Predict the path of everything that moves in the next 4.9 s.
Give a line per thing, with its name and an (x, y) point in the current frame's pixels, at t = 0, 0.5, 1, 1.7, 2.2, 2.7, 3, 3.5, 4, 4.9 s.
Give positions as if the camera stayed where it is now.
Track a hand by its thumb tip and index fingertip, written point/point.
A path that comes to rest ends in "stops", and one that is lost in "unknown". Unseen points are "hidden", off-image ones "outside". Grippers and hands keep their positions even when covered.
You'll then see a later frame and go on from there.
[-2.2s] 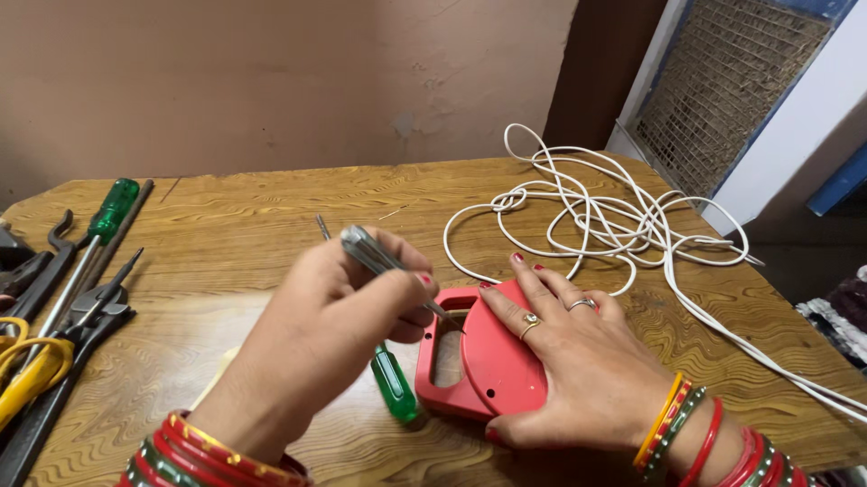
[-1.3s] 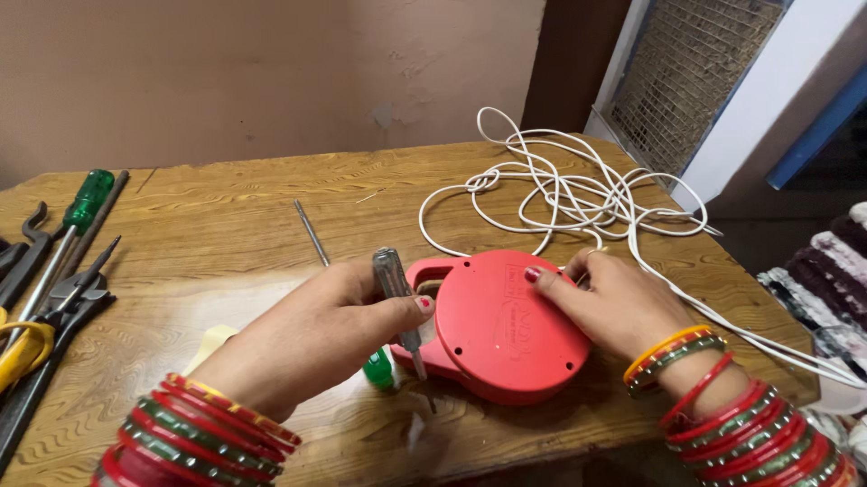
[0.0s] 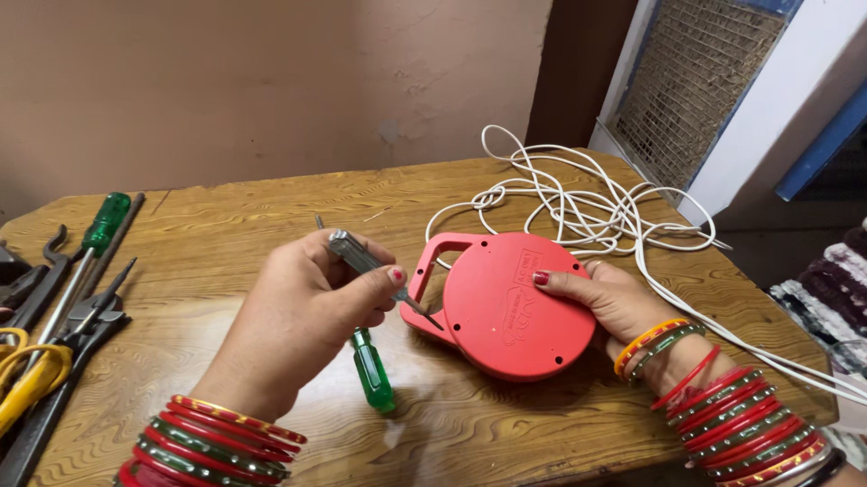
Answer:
clear grey tester screwdriver: (378, 275) (395, 282) (398, 277) (425, 308) (438, 314) (425, 297) (418, 287) hidden hidden hidden
left hand: (395, 273)/(392, 275) (410, 289)/(409, 275) (405, 290)/(405, 272) (436, 320)/(436, 297) (434, 287)/(413, 288) (407, 315)/(424, 308) (436, 294)/(425, 263) (436, 302)/(422, 285) (458, 287)/(406, 288) (425, 335)/(440, 314)
right hand: (546, 274)/(538, 276) (546, 271)/(544, 265) (549, 269)/(551, 258) (548, 270)/(550, 258) (547, 267)/(551, 256) (542, 264)/(548, 257) (542, 263)/(548, 256) stops

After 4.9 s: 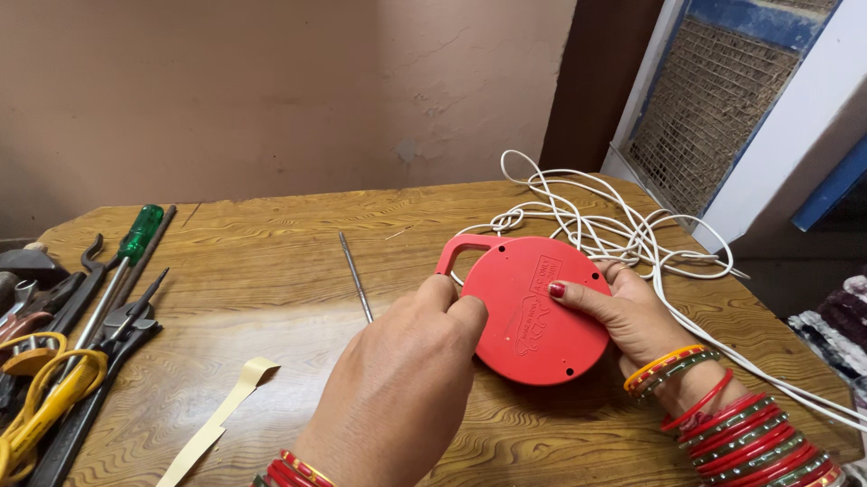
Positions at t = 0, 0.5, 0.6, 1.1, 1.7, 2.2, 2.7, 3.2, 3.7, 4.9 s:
clear grey tester screwdriver: hidden hidden hidden hidden hidden hidden (468, 325) (459, 309) (450, 294) hidden
left hand: (446, 351)/(460, 331) (435, 340)/(446, 329) (432, 339)/(440, 325) (433, 339)/(444, 318) (473, 309)/(445, 297) (479, 280)/(440, 283) (484, 287)/(444, 290) (495, 296)/(465, 295) (470, 287)/(435, 284) (477, 296)/(466, 245)

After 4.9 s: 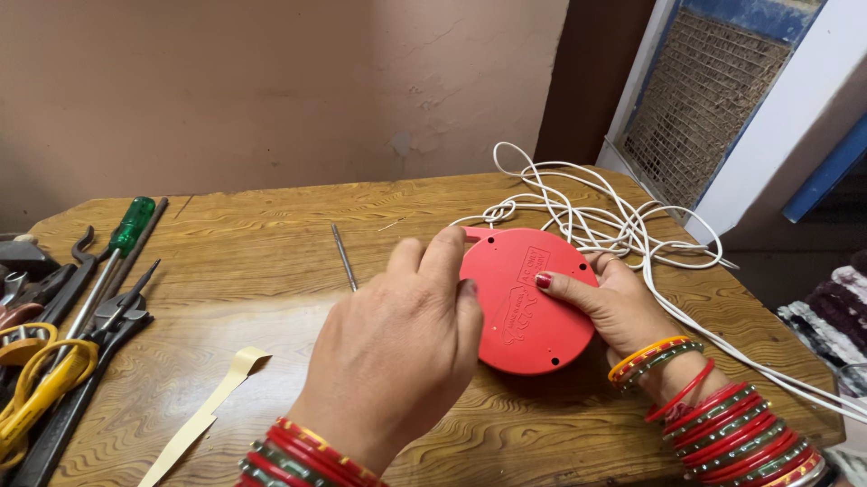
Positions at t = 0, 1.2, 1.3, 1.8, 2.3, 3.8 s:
left hand: (467, 286)/(456, 236) (477, 273)/(457, 246) (470, 275)/(465, 247) (472, 274)/(444, 272) (475, 273)/(439, 268) (490, 278)/(458, 260)

